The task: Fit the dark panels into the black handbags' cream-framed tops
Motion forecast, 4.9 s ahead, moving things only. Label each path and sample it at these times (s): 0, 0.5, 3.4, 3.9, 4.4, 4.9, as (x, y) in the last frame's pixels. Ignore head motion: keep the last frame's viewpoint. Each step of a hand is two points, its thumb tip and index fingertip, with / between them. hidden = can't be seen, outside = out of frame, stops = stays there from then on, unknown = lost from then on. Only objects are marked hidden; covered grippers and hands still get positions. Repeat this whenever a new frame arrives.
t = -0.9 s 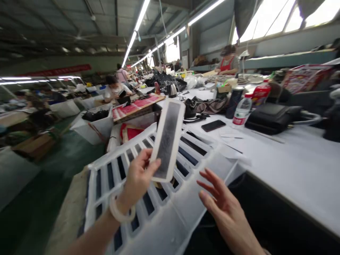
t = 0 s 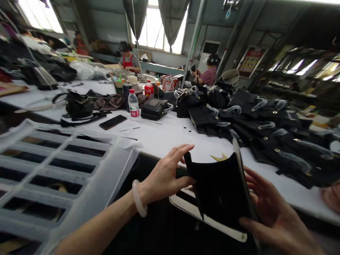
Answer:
black handbag with cream frame: (212, 211) (211, 207) (184, 204) (181, 200) (184, 201) (198, 203)
dark panel with cream border: (243, 184) (231, 183) hidden (187, 198) (190, 199) (203, 201)
left hand: (191, 179)/(192, 149) (190, 175)/(185, 168) (168, 183)/(178, 184) stops
right hand: (240, 212)/(246, 171) (229, 204)/(235, 173) unknown

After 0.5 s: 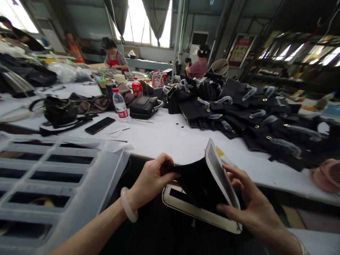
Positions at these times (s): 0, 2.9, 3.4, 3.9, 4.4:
black handbag with cream frame: (201, 207) (178, 203) (175, 200) (178, 201) (192, 201)
dark panel with cream border: (222, 178) hidden (180, 197) (183, 198) (196, 198)
left hand: (179, 174)/(174, 167) (160, 184)/(172, 183) stops

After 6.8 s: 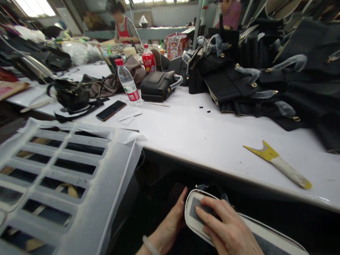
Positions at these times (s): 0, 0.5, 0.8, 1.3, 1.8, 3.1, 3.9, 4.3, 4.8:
black handbag with cream frame: (234, 228) (237, 234) (236, 235) (239, 237) (242, 233) (235, 235) (241, 232) (240, 233) (246, 229)
dark panel with cream border: (242, 232) (247, 241) (250, 242) (250, 242) (251, 240) (237, 235) (245, 239) (246, 241) (250, 234)
left hand: (181, 201)/(189, 191) (185, 197)/(195, 193) (188, 199)/(198, 196) (196, 223)/(194, 198) (186, 206)/(188, 218) (194, 205)/(192, 190) (194, 202)/(189, 187) (196, 201)/(191, 187) (194, 206)/(196, 189)
right hand: (210, 223)/(195, 211) (209, 225)/(193, 213) (213, 228)/(197, 218) (217, 227)/(203, 211) (210, 227)/(196, 214) (244, 214)/(237, 216) (273, 206)/(261, 212) (269, 218)/(245, 214) unknown

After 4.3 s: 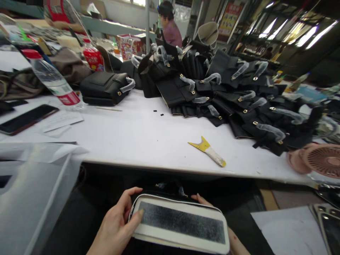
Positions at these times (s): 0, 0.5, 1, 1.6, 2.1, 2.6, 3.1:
black handbag with cream frame: (180, 218) (179, 213) (174, 217) (168, 219) (173, 219) stops
dark panel with cream border: (182, 223) (181, 217) (178, 220) (174, 221) (175, 220) (176, 222) (177, 222)
left hand: (140, 205)/(139, 192) (137, 211)/(141, 193) (135, 214)/(140, 190) (131, 202)/(138, 195) (131, 206)/(145, 197) (133, 205)/(146, 197) (133, 207)/(146, 199)

